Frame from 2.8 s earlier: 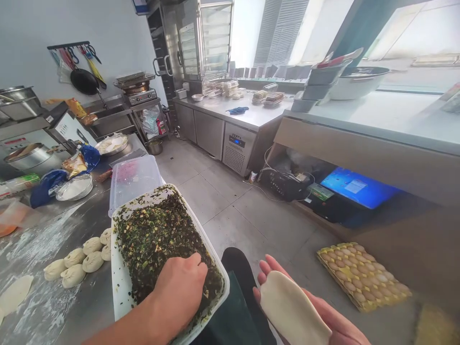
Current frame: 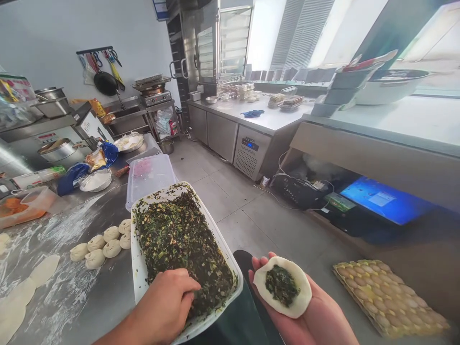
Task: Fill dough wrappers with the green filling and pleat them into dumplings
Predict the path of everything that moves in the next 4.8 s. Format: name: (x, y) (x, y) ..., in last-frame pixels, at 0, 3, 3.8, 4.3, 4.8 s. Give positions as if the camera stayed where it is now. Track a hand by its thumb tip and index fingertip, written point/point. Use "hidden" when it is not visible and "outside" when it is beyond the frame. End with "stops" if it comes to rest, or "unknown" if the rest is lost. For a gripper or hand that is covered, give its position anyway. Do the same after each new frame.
metal filling spatula: hidden (178, 288) (181, 287) (184, 291) (186, 295)
dough wrapper dumpling: (282, 287) (204, 272) (199, 274) (199, 271) (215, 272)
left hand: (191, 290)/(202, 302) (157, 289)/(169, 288) (165, 278)/(166, 292) unknown
right hand: (279, 271)/(276, 254) (212, 241)/(200, 240) (211, 242)/(197, 244) (208, 245)/(201, 241) (221, 246)/(211, 237)

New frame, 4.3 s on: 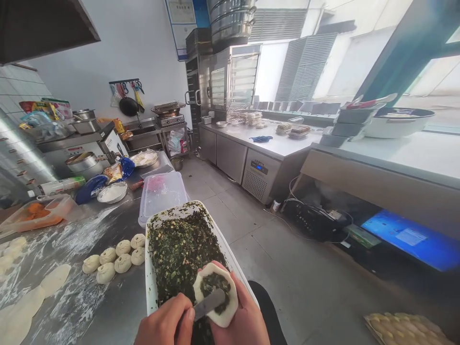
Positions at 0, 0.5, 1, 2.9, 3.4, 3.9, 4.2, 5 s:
metal filling spatula: (199, 316) (200, 322) (201, 327) hidden outside outside outside outside
dough wrapper dumpling: (216, 294) (232, 298) (279, 305) (210, 311) outside outside outside outside
right hand: (225, 268)/(217, 263) (239, 270)/(227, 259) (278, 288)/(265, 270) (219, 275)/(206, 271) unknown

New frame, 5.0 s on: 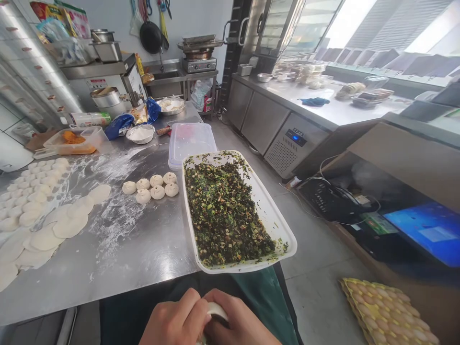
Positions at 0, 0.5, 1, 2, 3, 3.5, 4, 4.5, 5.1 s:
metal filling spatula: (198, 340) (203, 336) (212, 342) (213, 343) outside outside (212, 343) outside outside
left hand: (203, 311)/(208, 316) (199, 305)/(207, 300) (205, 313)/(214, 307) (207, 314)/(213, 304) (208, 311)/(217, 296) (209, 313)/(212, 313) (202, 314)/(214, 302) (202, 313)/(216, 298) (209, 318)/(218, 297)
right hand: (206, 318)/(198, 318) (207, 302)/(198, 301) (206, 311)/(206, 315) (215, 320)/(204, 303) (215, 306)/(205, 303) (212, 308)/(207, 309) (217, 274)/(201, 301) (217, 274)/(203, 302) (217, 278)/(204, 307)

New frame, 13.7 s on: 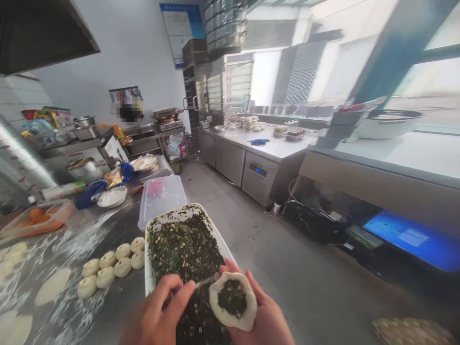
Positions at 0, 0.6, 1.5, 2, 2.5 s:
round dough wrapper: (233, 300) (288, 323) (224, 294) (221, 300) (234, 306)
left hand: (169, 299)/(192, 281) (181, 324)/(192, 330) unknown
right hand: (239, 267)/(228, 258) (284, 305)/(274, 283) (231, 262)/(219, 261) (228, 266)/(217, 265) (238, 271)/(225, 266)

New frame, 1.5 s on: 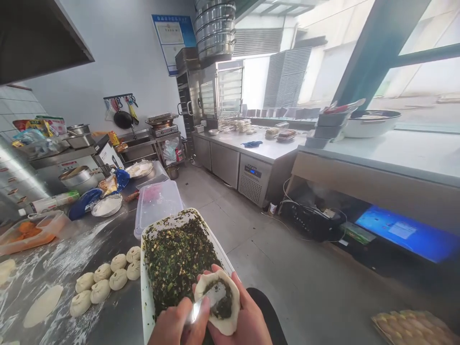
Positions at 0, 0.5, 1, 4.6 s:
metal filling spatula: hidden hidden (197, 301) outside
round dough wrapper: (218, 301) (216, 306) (228, 312) outside
right hand: (224, 267)/(213, 266) (222, 271)/(211, 270) (232, 276)/(219, 271) outside

